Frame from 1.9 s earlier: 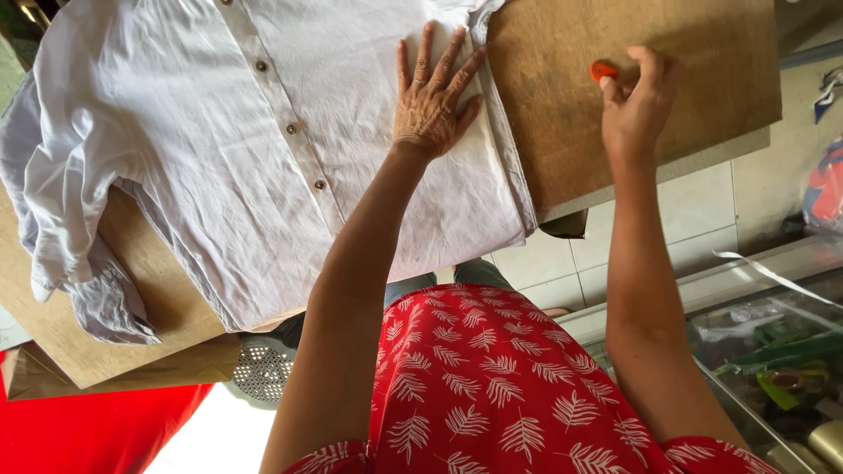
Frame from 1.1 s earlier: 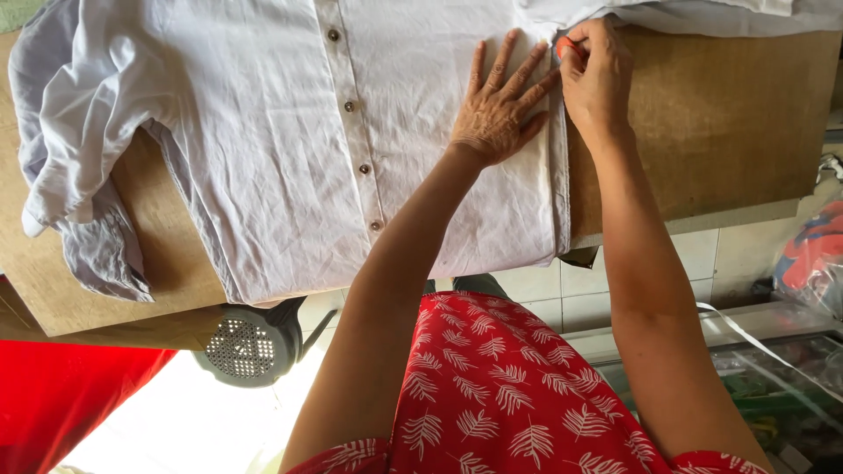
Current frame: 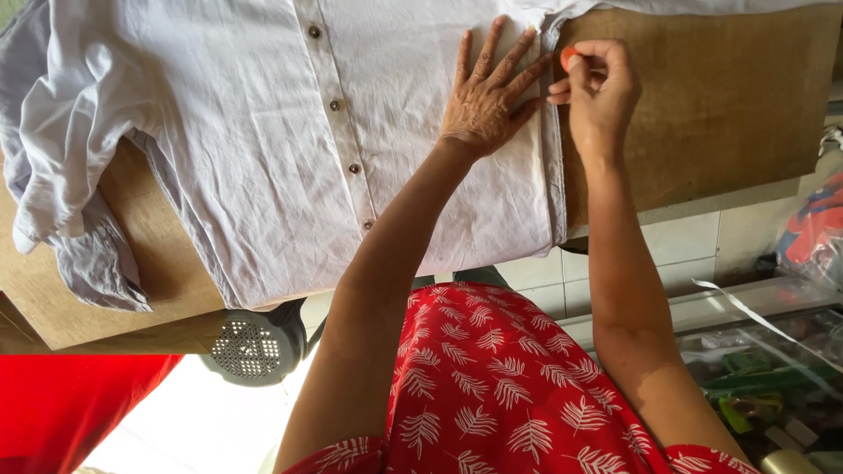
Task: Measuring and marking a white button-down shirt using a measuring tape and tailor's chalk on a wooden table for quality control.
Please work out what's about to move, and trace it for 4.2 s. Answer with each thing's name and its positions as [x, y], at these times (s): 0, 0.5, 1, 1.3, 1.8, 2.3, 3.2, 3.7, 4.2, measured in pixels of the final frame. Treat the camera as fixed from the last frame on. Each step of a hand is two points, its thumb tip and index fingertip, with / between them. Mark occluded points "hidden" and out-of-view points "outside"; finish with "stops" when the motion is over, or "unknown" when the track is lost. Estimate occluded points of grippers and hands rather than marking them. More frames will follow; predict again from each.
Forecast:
orange tailor's chalk: [568, 57] [550, 72] [547, 81] [561, 110] [555, 123] [551, 123] [558, 162] [578, 180] [570, 203]
left hand: [542, 101]/[553, 51] [544, 102]/[551, 50] [541, 103]/[551, 50] [543, 104]/[550, 52] [544, 118]/[547, 83] [541, 128]/[552, 89] [543, 142]/[551, 88] [540, 140]/[545, 94] [554, 184]/[569, 150]
right hand: [577, 55]/[576, 48] [555, 71]/[555, 71] [559, 81]/[553, 79] [570, 110]/[570, 105] [558, 121]/[560, 121] [563, 123]/[558, 120] [565, 162]/[561, 161] [584, 181]/[582, 178] [576, 204]/[576, 204]

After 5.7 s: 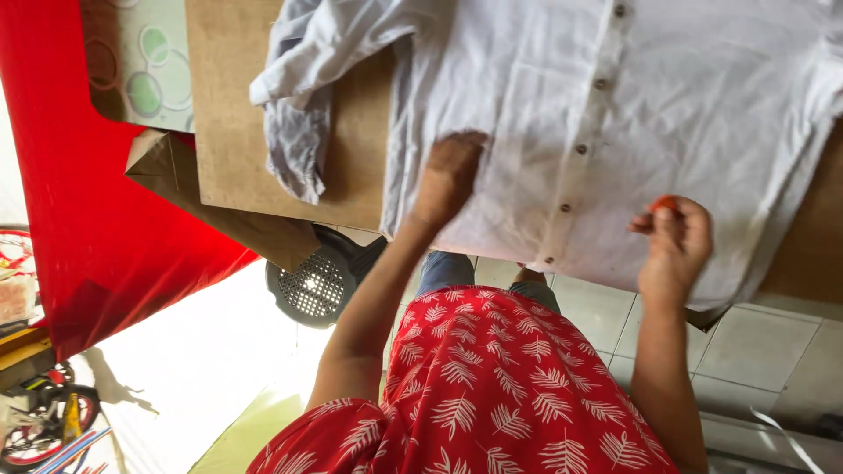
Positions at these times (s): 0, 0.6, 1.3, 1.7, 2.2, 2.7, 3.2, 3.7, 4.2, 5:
orange tailor's chalk: [664, 204] [400, 71] [406, 75] [409, 72] [408, 33] hidden hidden hidden hidden hidden
left hand: [476, 154]/[488, 146] [364, 34]/[352, 6] [399, 49]/[384, 45] [387, 49]/[381, 39] [384, 47]/[383, 35] [393, 56]/[381, 57] [387, 61]/[397, 49] [384, 65]/[395, 54] [404, 60]/[409, 68] [411, 56]/[397, 43]
right hand: [664, 209]/[667, 203] [400, 75]/[398, 69] [401, 78]/[403, 70] [409, 76]/[408, 70] [409, 35]/[414, 34] [618, 97]/[619, 98] outside outside outside/[835, 99] [818, 91]/[837, 98]

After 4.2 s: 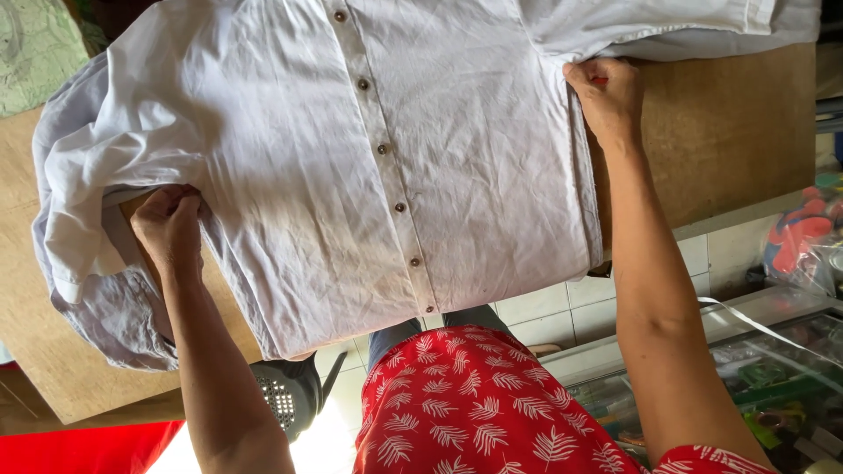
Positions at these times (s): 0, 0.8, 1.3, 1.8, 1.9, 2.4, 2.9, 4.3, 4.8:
left hand: [189, 206]/[197, 212] [203, 191]/[180, 188] [193, 213]/[180, 211] [173, 202]/[166, 204] [164, 219]/[156, 219] [383, 235]/[384, 230] [377, 345]/[384, 348] outside outside
right hand: [568, 69]/[569, 83] [560, 75]/[575, 76] [572, 62]/[586, 66] [597, 65]/[599, 63] [610, 103]/[611, 98] [539, 410]/[519, 378] [533, 360]/[521, 343] [511, 232]/[522, 232] [506, 240]/[516, 243]

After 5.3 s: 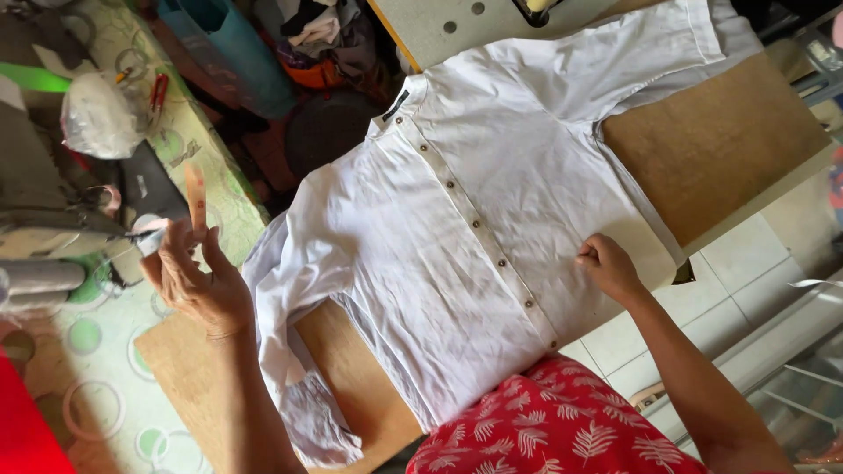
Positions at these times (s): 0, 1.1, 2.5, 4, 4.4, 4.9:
pink measuring tape: [196, 204] [535, 314] [654, 389] [733, 220] [799, 125] [673, 177]
left hand: [214, 222]/[194, 224] [653, 331]/[653, 328] [684, 385]/[695, 375] [632, 204]/[629, 187] [609, 177]/[605, 159] [597, 158]/[606, 144]
right hand: [577, 259]/[583, 253] [680, 331]/[675, 325] [644, 416]/[635, 404] [748, 235]/[743, 229] [795, 133]/[798, 141] [644, 138]/[643, 139]

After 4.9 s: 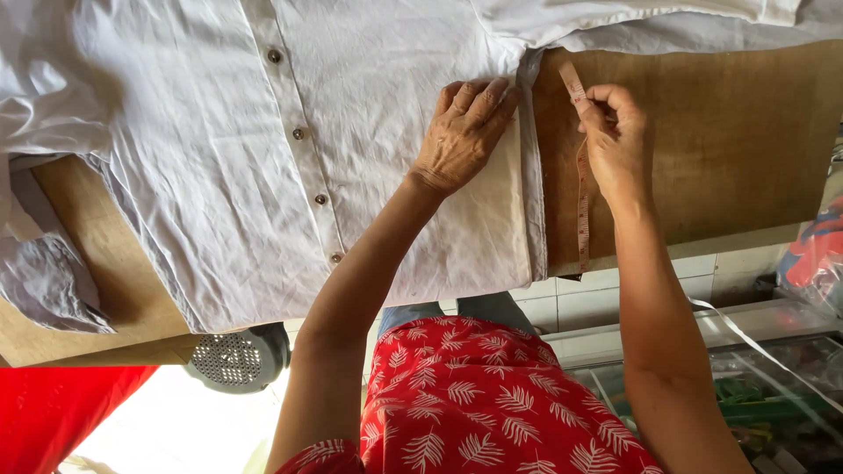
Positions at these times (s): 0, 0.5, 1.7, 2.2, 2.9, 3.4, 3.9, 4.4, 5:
pink measuring tape: [582, 178] [554, 177] [553, 181] [548, 181] [546, 182] [543, 183] [542, 185] [546, 188] [654, 190]
left hand: [501, 105]/[517, 88] [505, 105]/[514, 76] [519, 109]/[520, 73] [514, 112]/[521, 75] [507, 110]/[518, 77] [503, 108]/[512, 84] [501, 108]/[514, 75] [507, 114]/[518, 79] [505, 142]/[504, 101]
right hand: [581, 103]/[580, 104] [535, 64]/[543, 74] [547, 74]/[551, 88] [545, 73]/[556, 93] [529, 69]/[544, 85] [535, 78]/[541, 89] [535, 72]/[543, 83] [539, 74]/[544, 83] [681, 134]/[669, 147]

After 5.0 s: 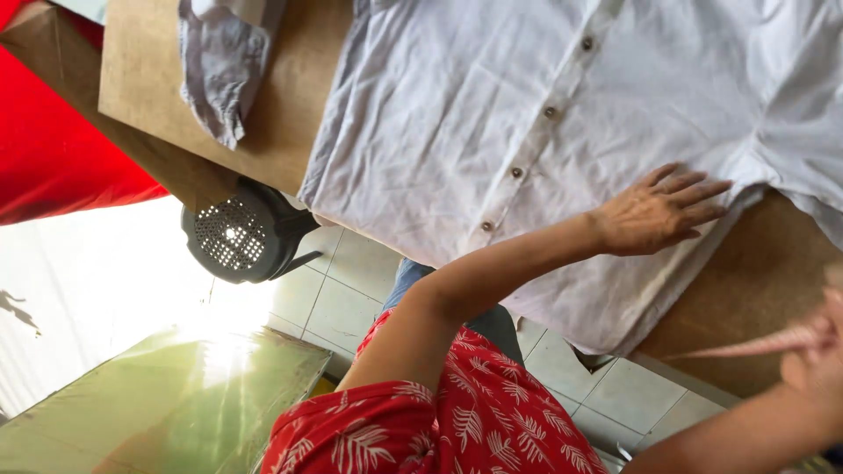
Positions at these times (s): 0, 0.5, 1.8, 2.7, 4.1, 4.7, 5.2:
pink measuring tape: [757, 346] [557, 245] [380, 68] [377, 68] [375, 69] [370, 86] [367, 93]
left hand: [692, 235]/[724, 207] [349, 17]/[341, 15] outside outside [337, 25]/outside [335, 19]/outside [332, 18]/outside
right hand: [813, 320]/[795, 323] [564, 88]/[588, 95] outside outside [356, 4]/outside outside outside

